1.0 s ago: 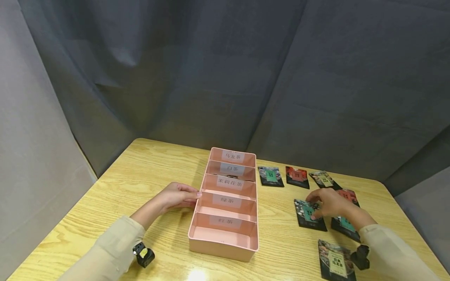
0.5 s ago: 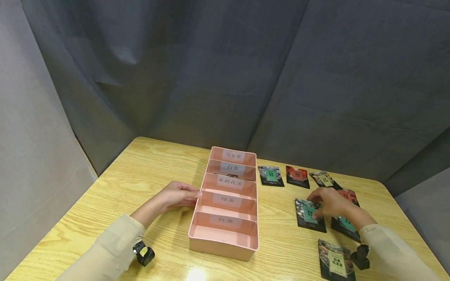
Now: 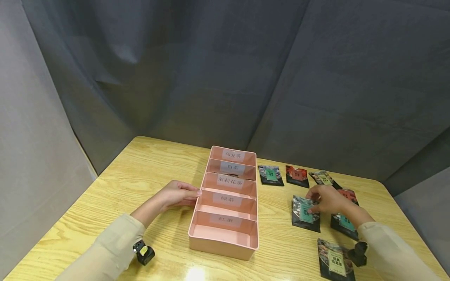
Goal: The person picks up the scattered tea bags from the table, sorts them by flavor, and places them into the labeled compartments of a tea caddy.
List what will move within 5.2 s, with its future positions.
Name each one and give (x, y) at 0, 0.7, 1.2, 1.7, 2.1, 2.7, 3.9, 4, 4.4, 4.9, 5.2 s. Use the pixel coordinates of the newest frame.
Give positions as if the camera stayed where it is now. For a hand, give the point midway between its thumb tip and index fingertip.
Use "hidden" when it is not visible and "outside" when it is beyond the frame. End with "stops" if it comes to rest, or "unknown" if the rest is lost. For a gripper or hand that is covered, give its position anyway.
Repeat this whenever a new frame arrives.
black tea bag with teal label: (306, 214) (300, 214) (296, 214) (292, 212) (290, 209) (290, 205) (283, 194) (283, 194) (279, 190) (272, 183) hidden
right hand: (310, 206) (305, 204) (303, 203) (300, 201) (300, 199) (299, 194) (292, 185) (292, 184) (289, 180) (283, 174) unknown

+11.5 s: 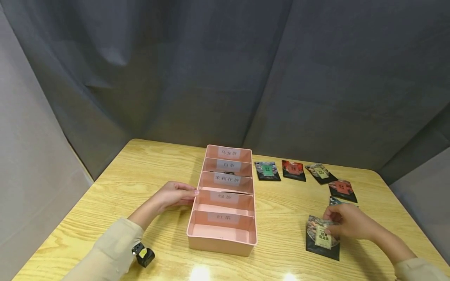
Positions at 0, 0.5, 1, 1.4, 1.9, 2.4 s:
black tea bag with yellow label: (323, 237) (310, 228) (302, 220) (296, 210) (287, 191) hidden
right hand: (327, 225) (314, 215) (308, 208) (304, 199) (295, 181) unknown

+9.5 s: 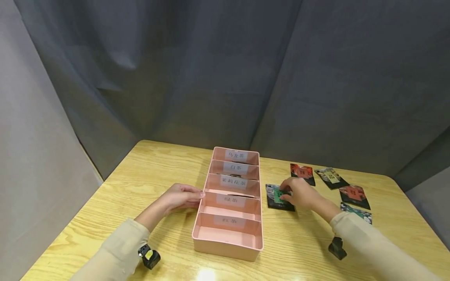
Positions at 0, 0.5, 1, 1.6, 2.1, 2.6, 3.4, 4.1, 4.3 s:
black tea bag with green label: (280, 197) (280, 197) (280, 196) (281, 198) (279, 196) (280, 192) (279, 186) (273, 181) hidden
right hand: (285, 193) (287, 190) (289, 188) (292, 188) (292, 187) (294, 183) (292, 176) (285, 172) unknown

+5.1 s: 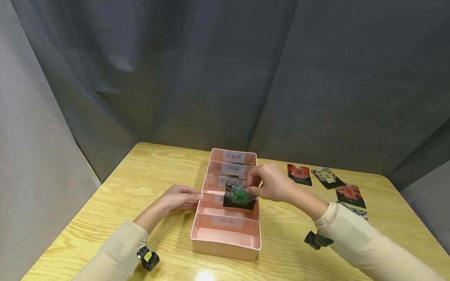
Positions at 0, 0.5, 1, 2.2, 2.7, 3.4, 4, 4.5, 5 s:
black tea bag with green label: (240, 196) (235, 206) (234, 208) (234, 216) stops
black tea bag with red label: (300, 174) (300, 174) (300, 174) (297, 173) (297, 174) (293, 178) (287, 191) stops
right hand: (254, 189) (248, 202) (248, 208) (297, 181) (302, 177) (299, 179) (293, 191) stops

